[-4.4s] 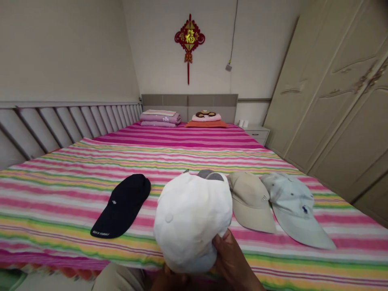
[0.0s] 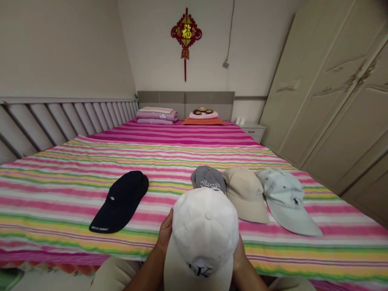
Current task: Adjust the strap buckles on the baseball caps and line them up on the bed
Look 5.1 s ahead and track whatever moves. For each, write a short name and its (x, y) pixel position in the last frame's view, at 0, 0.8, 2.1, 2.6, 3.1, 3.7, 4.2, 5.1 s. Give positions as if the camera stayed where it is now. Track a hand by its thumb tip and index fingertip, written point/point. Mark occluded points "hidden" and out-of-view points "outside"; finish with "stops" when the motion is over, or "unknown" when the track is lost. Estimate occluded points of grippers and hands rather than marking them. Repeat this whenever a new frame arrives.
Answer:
white CK baseball cap: (202, 238) (209, 238) (209, 266) (205, 266) stops
left hand: (179, 208)/(192, 209) (179, 207)/(185, 202) (197, 215)/(196, 211) (206, 220)/(203, 216) (209, 222)/(207, 217) (201, 216)/(199, 210) (198, 211)/(198, 208) (204, 219)/(200, 212)

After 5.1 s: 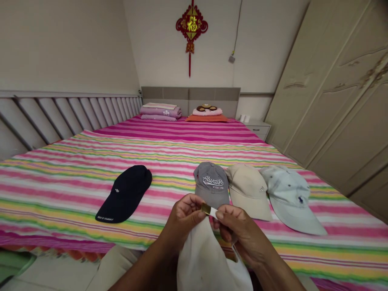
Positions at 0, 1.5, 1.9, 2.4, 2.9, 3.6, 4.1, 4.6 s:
white CK baseball cap: (208, 260) (210, 270) (210, 272) (210, 276) (209, 276) (204, 260) (204, 240) (203, 229)
left hand: (207, 212)/(203, 206) (206, 227)/(200, 216) (207, 228)/(202, 220) (205, 231)/(202, 222) (202, 217)/(208, 224) (187, 203)/(187, 206) (179, 207)/(185, 205) (176, 196)/(186, 196)
right hand: (216, 210)/(217, 223) (214, 219)/(222, 227) (212, 221)/(221, 229) (212, 223)/(217, 228) (210, 226)/(216, 230) (227, 223)/(215, 223) (222, 198)/(214, 200) (233, 201)/(215, 206)

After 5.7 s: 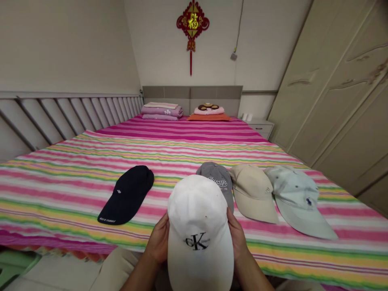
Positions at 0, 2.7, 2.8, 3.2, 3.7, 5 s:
white CK baseball cap: (199, 233) (198, 251) (198, 250) (196, 250) (176, 241) (167, 183)
left hand: (175, 211)/(186, 212) (174, 216)/(196, 214) (173, 215)/(196, 214) (171, 217)/(194, 215) (156, 214)/(179, 207) (159, 209)/(160, 203)

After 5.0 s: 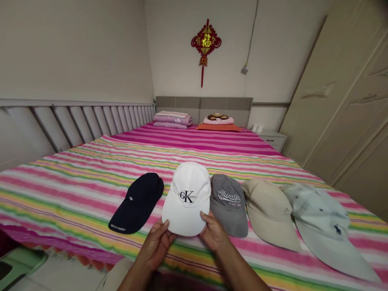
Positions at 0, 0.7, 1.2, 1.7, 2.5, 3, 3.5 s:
white CK baseball cap: (187, 198) (192, 190) (194, 196) (193, 204) stops
dark navy baseball cap: (138, 202) (138, 202) (138, 202) (138, 202) (136, 206) (171, 235) (211, 282)
left hand: (170, 221)/(171, 214) (178, 209)/(175, 206) (179, 215)/(177, 211) (173, 217)/(168, 222) (126, 223)/(124, 222) (156, 286)/(156, 273) (173, 257)/(183, 260)
right hand: (199, 212)/(197, 200) (217, 251)/(214, 250) (217, 252)/(214, 252) (217, 253)/(214, 253) (217, 265)/(212, 266) (212, 279)/(197, 258) unknown

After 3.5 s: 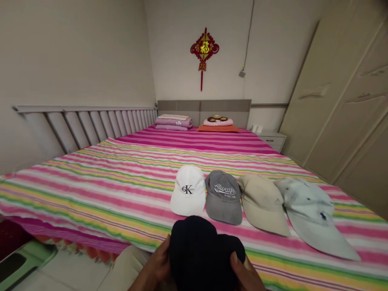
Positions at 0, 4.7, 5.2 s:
dark navy baseball cap: (204, 254) hidden (244, 254)

